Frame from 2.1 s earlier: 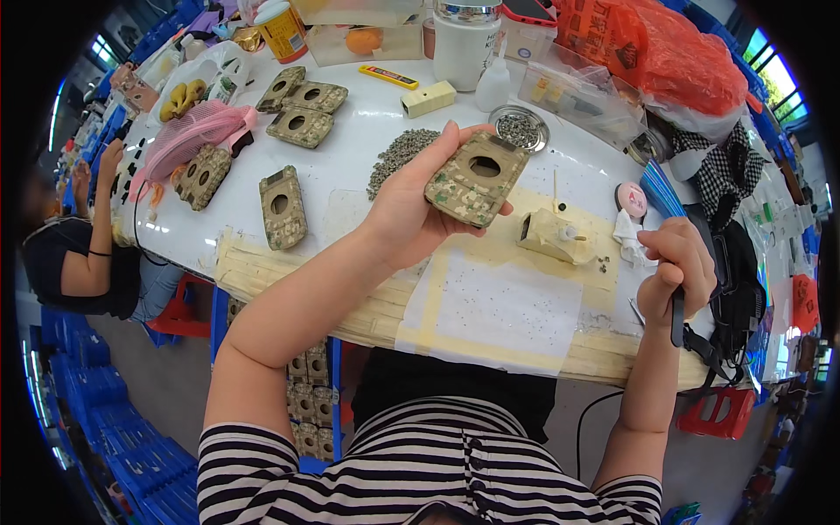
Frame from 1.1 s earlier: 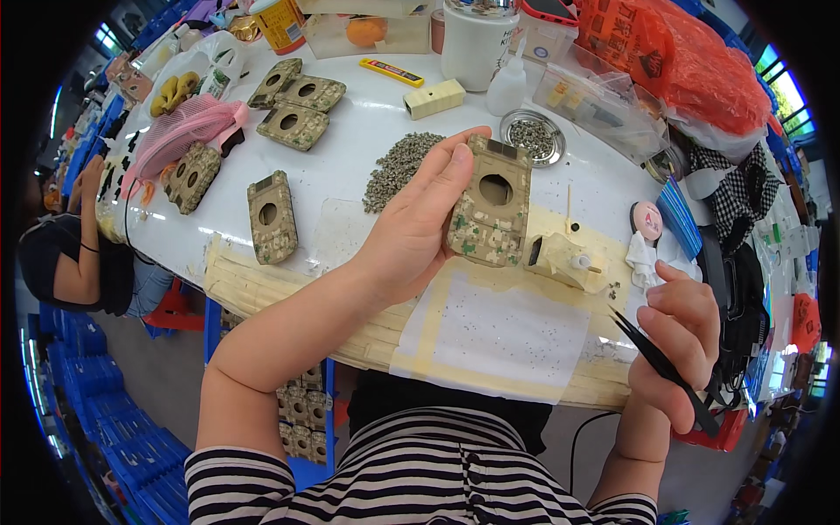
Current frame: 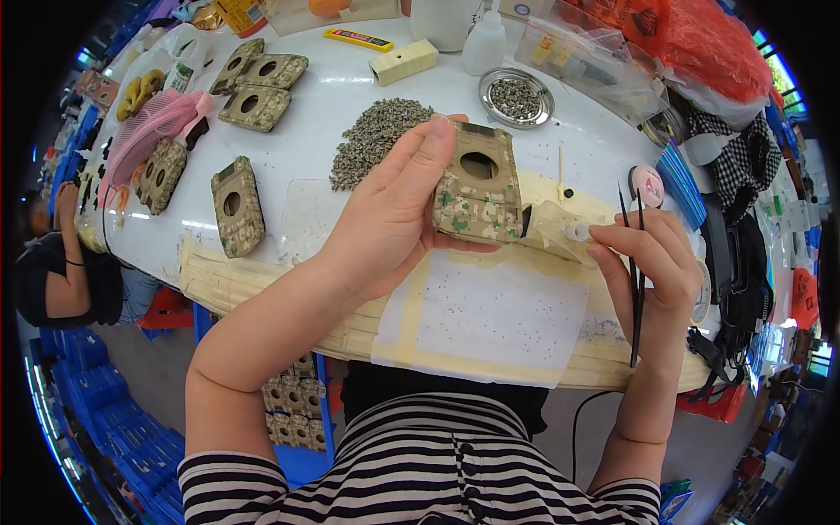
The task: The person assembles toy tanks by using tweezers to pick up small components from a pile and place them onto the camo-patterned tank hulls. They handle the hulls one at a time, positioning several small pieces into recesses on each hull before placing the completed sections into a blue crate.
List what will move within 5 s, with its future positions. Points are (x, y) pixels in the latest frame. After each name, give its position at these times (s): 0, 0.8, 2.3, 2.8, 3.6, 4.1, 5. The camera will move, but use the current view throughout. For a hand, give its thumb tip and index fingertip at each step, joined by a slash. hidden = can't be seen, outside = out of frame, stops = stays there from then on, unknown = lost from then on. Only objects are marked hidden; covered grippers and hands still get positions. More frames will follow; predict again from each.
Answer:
camo tank hull: (478, 181) (501, 222) (501, 223) (493, 205) (494, 202) (486, 174) (178, 235)
black tweezers: (635, 276) (645, 278) (645, 278) (640, 272) (642, 272) (654, 278) (647, 293)
thin glue applicator needle with a yellowish handle: (592, 238) (575, 255) (575, 253) (602, 227) (594, 225) stops
left hand: (428, 114)/(473, 124) (478, 150)/(491, 142) (483, 153)/(492, 143) (467, 155)/(481, 134) (477, 158)/(486, 125) (488, 155)/(472, 104) (167, 227)/(155, 212)
right hand: (598, 251)/(609, 235) (609, 246)/(604, 236) (616, 238)/(605, 236) (615, 219)/(630, 221) (608, 227)/(626, 214) (630, 218)/(633, 214) (623, 249)/(630, 244)

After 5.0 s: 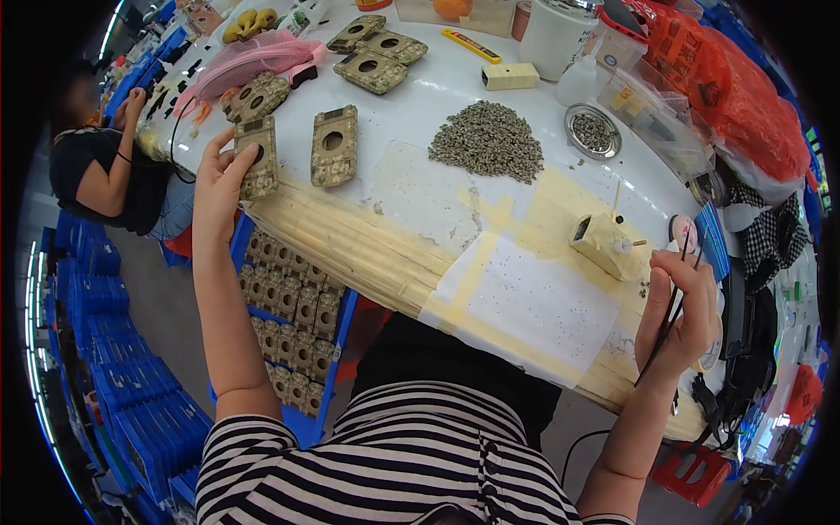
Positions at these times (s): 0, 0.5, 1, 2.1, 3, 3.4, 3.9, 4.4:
camo tank hull: (257, 157) (285, 147) (296, 158) (307, 150) hidden hidden hidden hidden
camo tank hull: (333, 146) (333, 146) (333, 146) (340, 151) (223, 370) (239, 370) stops
black tweezers: (671, 304) (668, 304) (669, 308) (663, 320) (689, 340) stops
left hand: (253, 144)/(240, 130) (278, 133)/(259, 126) (276, 132)/(274, 131) (343, 190)/(332, 144) (228, 348)/(223, 360) (238, 343)/(239, 368) (241, 344)/(238, 360) (233, 345)/(231, 359)
right hand: (657, 263)/(663, 259) (656, 261)/(660, 257) (665, 258)/(664, 256) (654, 268)/(656, 265) (696, 278)/(693, 262) (693, 275)/(692, 259) (688, 277)/(685, 261) (686, 276)/(685, 263)

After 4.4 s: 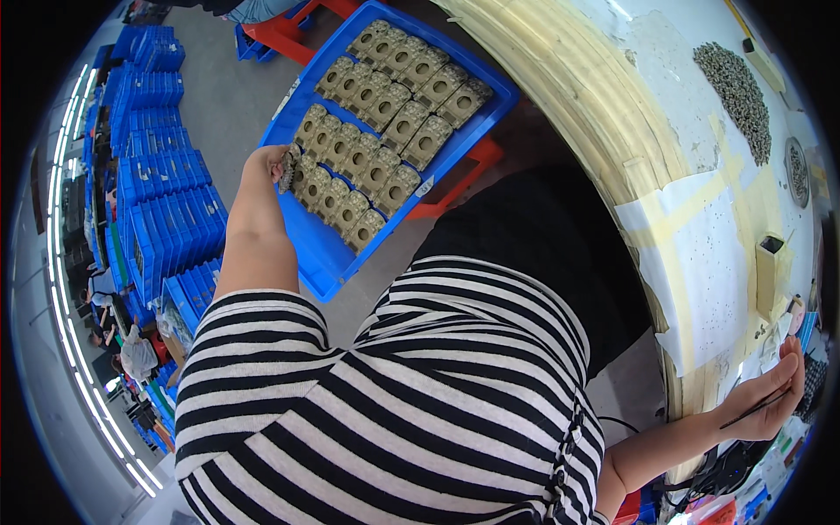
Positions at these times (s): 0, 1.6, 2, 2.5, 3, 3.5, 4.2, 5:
left hand: (288, 144)/(279, 158) (267, 174)/(268, 181) (272, 167)/(276, 175) (286, 148)/(274, 155) (302, 168)/(291, 153) (309, 187)/(297, 173) (315, 179)/(304, 168) (308, 198)/(303, 210)

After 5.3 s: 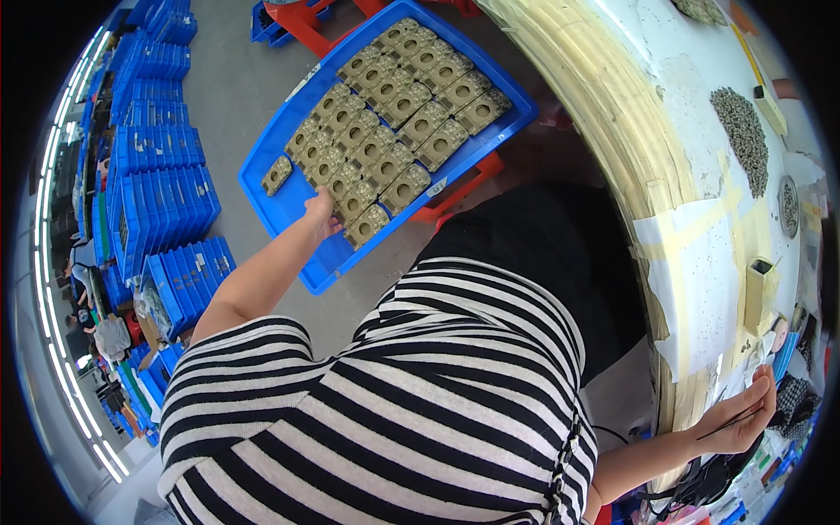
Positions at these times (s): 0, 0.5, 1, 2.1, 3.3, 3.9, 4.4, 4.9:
left hand: (322, 186)/(322, 201) (299, 127)/(288, 126) outside outside unknown
right hand: (763, 382)/(768, 372) (762, 385)/(765, 380) (756, 387)/(757, 385) stops

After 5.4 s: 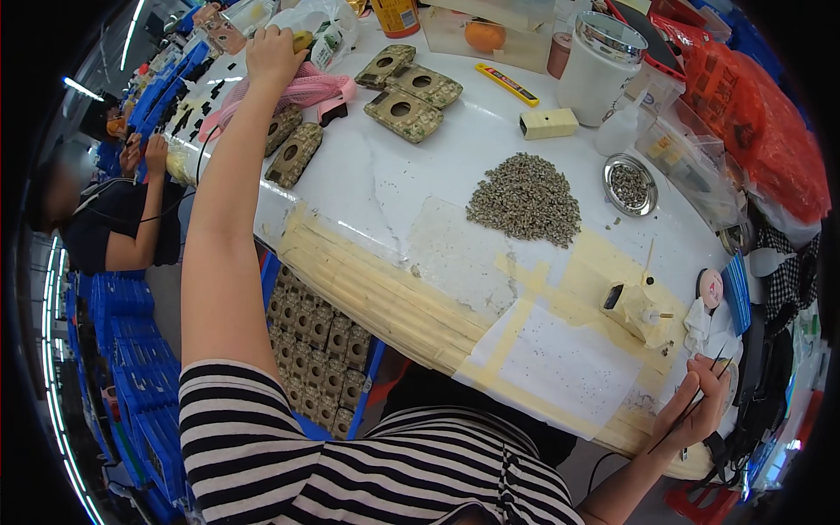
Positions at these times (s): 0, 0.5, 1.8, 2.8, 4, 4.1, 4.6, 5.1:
camo tank hull: (294, 155) (294, 155) (298, 160) (593, 295) (579, 281) stops
black tweezers: (689, 404) (688, 403) (685, 406) (661, 408) (678, 391) (670, 386) stops
thin glue applicator needle with a yellowish handle: (664, 315) (664, 315) (664, 315) hidden (667, 335) (648, 345) stops
bunch of bananas: (301, 42) (300, 42) (282, 53) stops
left hand: (303, 49)/(287, 37) (305, 45)/(284, 37) (309, 168)/(274, 142) (591, 349)/(613, 274) (580, 290)/(601, 254) stops
right hand: (696, 369)/(697, 365) (696, 367)/(697, 365) (692, 367)/(695, 365) (602, 384)/(659, 378) (661, 350)/(669, 340) (653, 345)/(656, 335) (644, 344)/(650, 338) (652, 343)/(656, 336)

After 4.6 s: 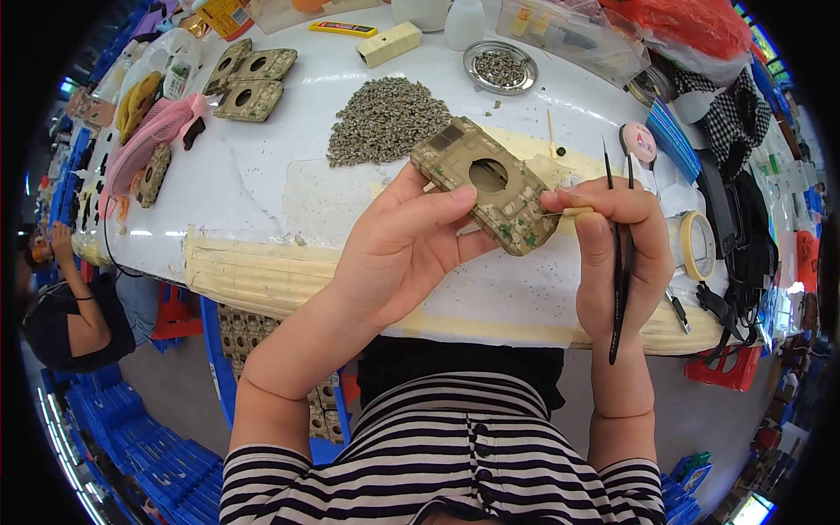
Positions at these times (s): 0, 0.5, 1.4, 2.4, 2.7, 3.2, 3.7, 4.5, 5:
camo tank hull: (487, 185) (487, 185) (468, 170) (451, 162) (453, 164) (449, 164) (447, 162) (466, 169) hidden
black tweezers: (619, 252) (621, 250) (652, 300) (559, 261) (555, 258) (553, 256) (597, 271) (609, 243) (608, 244)
thin glue applicator needle with a yellowish handle: (564, 213) (567, 212) (584, 188) (584, 188) (584, 188) (584, 188) (584, 188) hidden hidden
left hand: (463, 183)/(485, 140) (462, 183)/(484, 140) (432, 168)/(463, 138) (419, 157)/(453, 131) (419, 157)/(452, 129) (419, 156)/(452, 128) (421, 156)/(450, 127) (436, 161)/(461, 133) unknown
right hand: (572, 213)/(576, 202) (581, 208)/(583, 199) (653, 294)/(647, 197) (498, 267)/(508, 260) (496, 263)/(506, 259) (494, 263)/(505, 261) (576, 263)/(571, 256) (543, 223)/(564, 206) (542, 223)/(561, 207)

